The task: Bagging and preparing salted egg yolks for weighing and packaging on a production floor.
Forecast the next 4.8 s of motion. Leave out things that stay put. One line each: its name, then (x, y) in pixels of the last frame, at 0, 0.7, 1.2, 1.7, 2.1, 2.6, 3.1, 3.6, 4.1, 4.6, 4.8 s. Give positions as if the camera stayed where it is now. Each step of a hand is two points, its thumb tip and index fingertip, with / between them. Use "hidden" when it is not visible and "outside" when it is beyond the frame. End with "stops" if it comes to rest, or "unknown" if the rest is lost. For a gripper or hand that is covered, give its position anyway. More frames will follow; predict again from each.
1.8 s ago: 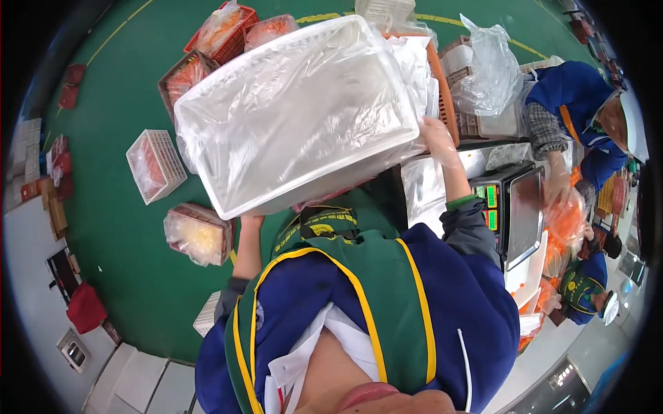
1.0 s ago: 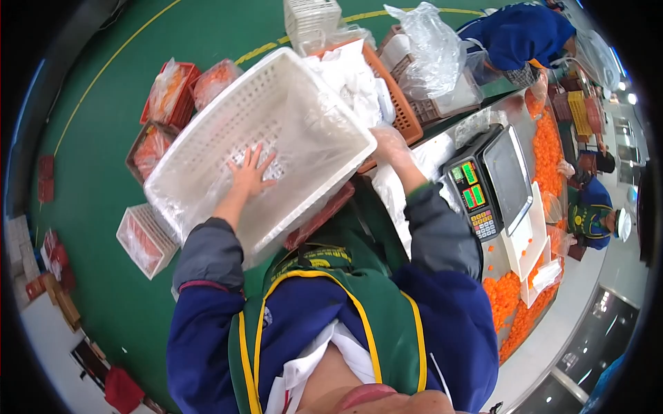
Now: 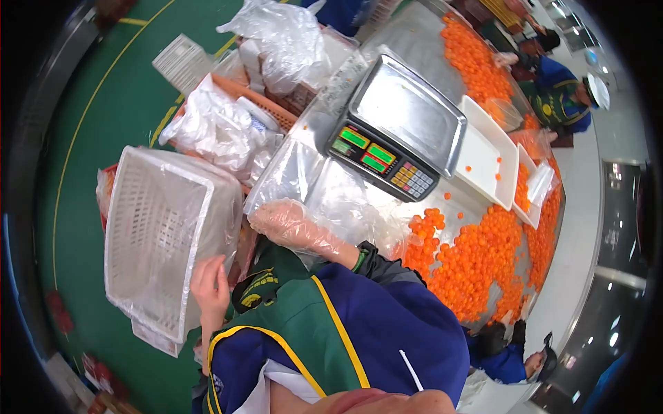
stack of clear plastic bags: (306, 186) (306, 186) (306, 186) (306, 186) (306, 186) (338, 193) (342, 209) (318, 193) (313, 184) stops
left hand: (217, 266)/(219, 258) (268, 308)/(268, 304) (270, 308)/(269, 304) (349, 264)/(382, 250) (348, 222)/(354, 220) (328, 186)/(344, 181) (340, 185)/(357, 189) (310, 195)/(321, 198) (353, 243)/(363, 239) (372, 228)/(382, 222) (373, 243)/(383, 236)
right hand: (261, 227)/(261, 224) (349, 289)/(350, 284) (347, 297)/(349, 295) (400, 279)/(401, 278) (415, 278)/(414, 275) (406, 279)/(405, 279) (387, 315)/(386, 313) (395, 283)/(397, 279) (375, 238)/(378, 238) (380, 253)/(383, 251) (386, 250)/(389, 249)

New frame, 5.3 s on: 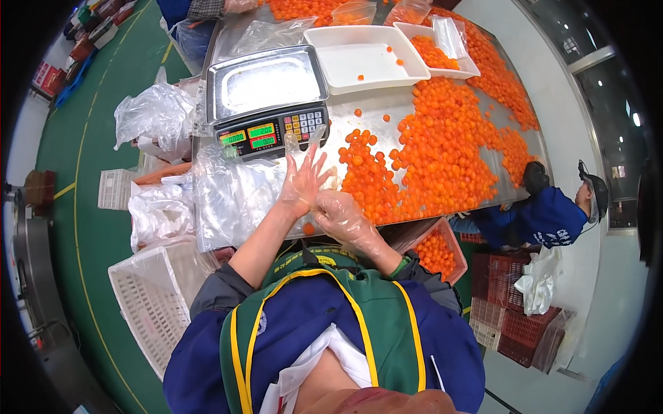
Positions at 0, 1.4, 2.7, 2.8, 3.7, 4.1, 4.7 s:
left hand: (285, 152)/(316, 145) (347, 168)/(349, 176) (394, 165)/(399, 153) (387, 155)/(392, 148) (409, 189)/(414, 173) (402, 185)/(406, 168) (367, 149)/(365, 131)
right hand: (316, 210)/(320, 209) (451, 190)/(450, 185) (408, 148)/(417, 133) (414, 163)/(418, 143) (477, 179)/(478, 178) (462, 169)/(462, 171) (442, 125)/(432, 124)

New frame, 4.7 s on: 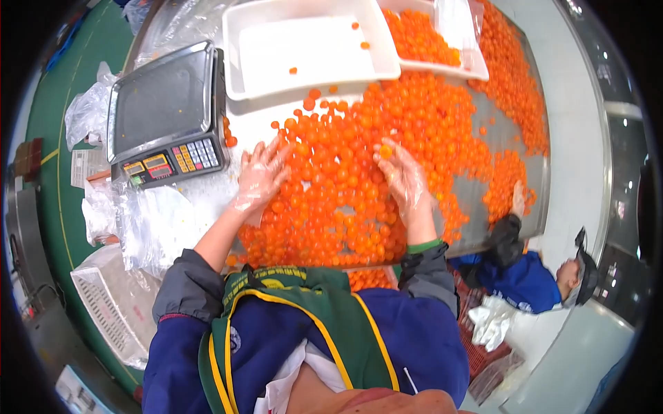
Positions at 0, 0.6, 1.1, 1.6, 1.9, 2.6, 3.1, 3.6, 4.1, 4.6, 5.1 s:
handful of orange egg yolks: hidden hidden hidden hidden hidden (345, 150) (333, 184) (313, 213) (290, 210) (285, 216) (336, 211)
left hand: (284, 170)/(286, 145) (292, 175)/(292, 151) (294, 180)/(294, 156) (293, 174)/(294, 144) (249, 197)/(251, 177) (129, 272)/(123, 264) (277, 215)/(282, 200) (296, 205)/(300, 207) (226, 227)/(229, 227) (157, 286)/(161, 289) (187, 273)/(185, 272)
right hand: (398, 148)/(386, 140) outside outside (406, 150)/(410, 138) (376, 152)/(379, 136) (337, 149)/(340, 146) (327, 169)/(325, 170) (312, 195)/(312, 194) (289, 197)/(279, 193) (280, 196)/(269, 200) (338, 191)/(328, 194)

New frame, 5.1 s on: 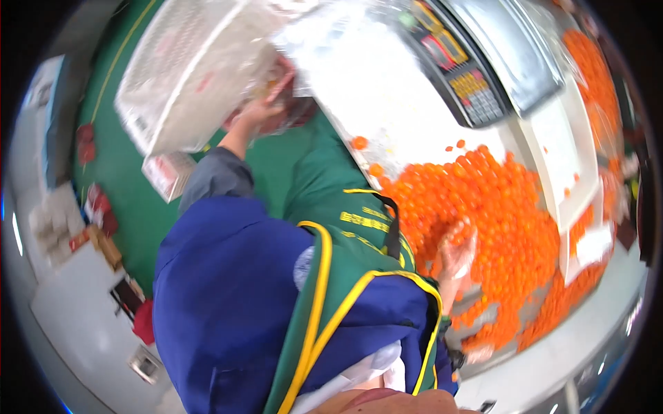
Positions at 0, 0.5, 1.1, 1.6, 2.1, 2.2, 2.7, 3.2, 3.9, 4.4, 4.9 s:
handful of orange egg yolks: (458, 234) (461, 262) (471, 219) (461, 233) (444, 226) (449, 231) (435, 208) (440, 195) (445, 187) (451, 205) hidden
left hand: (274, 107)/(269, 103) (274, 114)/(267, 113) (268, 107)/(265, 96) (374, 110)/(384, 94) (466, 229)/(465, 222) (467, 239)/(461, 236) (466, 194)/(450, 208) (463, 197)/(457, 199) (468, 190)/(458, 193) (471, 205)/(456, 210) (448, 251)/(448, 249)
right hand: (476, 229)/(468, 220) (475, 254)/(474, 250) (475, 212)/(474, 206) (477, 228)/(472, 213) (470, 215)/(455, 207) (468, 217)/(452, 212) (458, 214)/(459, 207) (451, 271)/(454, 270) (444, 298)/(444, 299) (444, 278)/(447, 279) (451, 274)/(453, 273)

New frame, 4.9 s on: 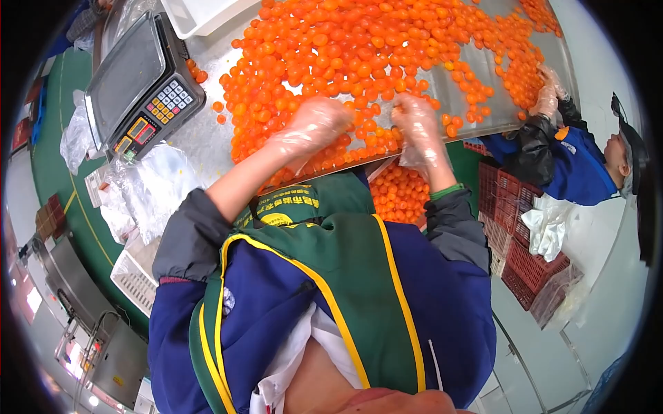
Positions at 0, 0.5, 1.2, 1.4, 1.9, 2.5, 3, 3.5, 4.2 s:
handful of orange egg yolks: hidden hidden (354, 110) (325, 108) (303, 102) (254, 98) hidden hidden hidden
handful of orange egg yolks: hidden hidden (397, 113) (387, 109) (355, 109) (298, 105) (299, 94) (291, 94) (304, 104)
left hand: (341, 123)/(342, 122) (354, 114)/(350, 108) (363, 110)/(365, 113) (331, 84)/(346, 85) (290, 78)/(312, 75) (219, 88)/(248, 70) (168, 130)/(183, 115) (129, 227)/(133, 215) (175, 213)/(166, 206)
right hand: (399, 112)/(400, 109) (401, 127)/(400, 121) (407, 90)/(389, 88) (395, 88)/(378, 87) (384, 90)/(353, 84) (333, 78)/(298, 80) (325, 71)/(295, 68) (316, 70)/(283, 71) (323, 82)/(296, 81)

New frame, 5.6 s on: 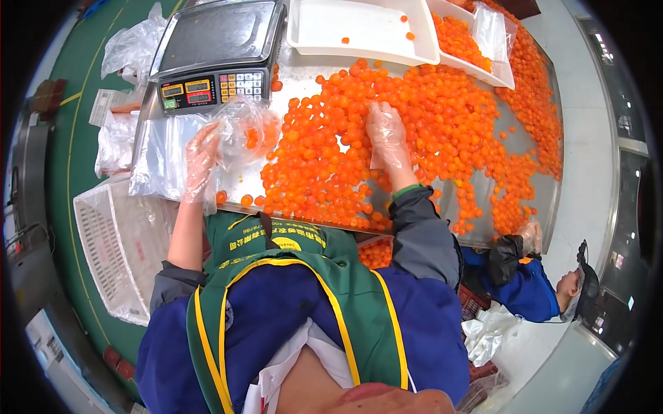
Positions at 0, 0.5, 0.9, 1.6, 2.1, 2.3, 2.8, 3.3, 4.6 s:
orange egg yolk: hidden (376, 118) (372, 127) (368, 141) (330, 130) (256, 119) hidden hidden hidden
orange egg yolk: hidden hidden hidden hidden hidden hidden (351, 146) (380, 254) hidden
left hand: (218, 140)/(218, 126) (231, 161)/(227, 129) (238, 164)/(227, 127) (242, 162)/(235, 126) (250, 162)/(242, 125) (248, 162)/(236, 124) (233, 144)/(226, 109) (220, 146)/(227, 123) (240, 155)/(235, 127)
right hand: (375, 115)/(375, 108) (373, 123)/(375, 109) (363, 129)/(367, 127) (381, 140)/(373, 137) (337, 128)/(336, 118) (262, 122)/(265, 107) (362, 142)/(342, 138) (385, 248)/(384, 245) (384, 182)/(383, 173)

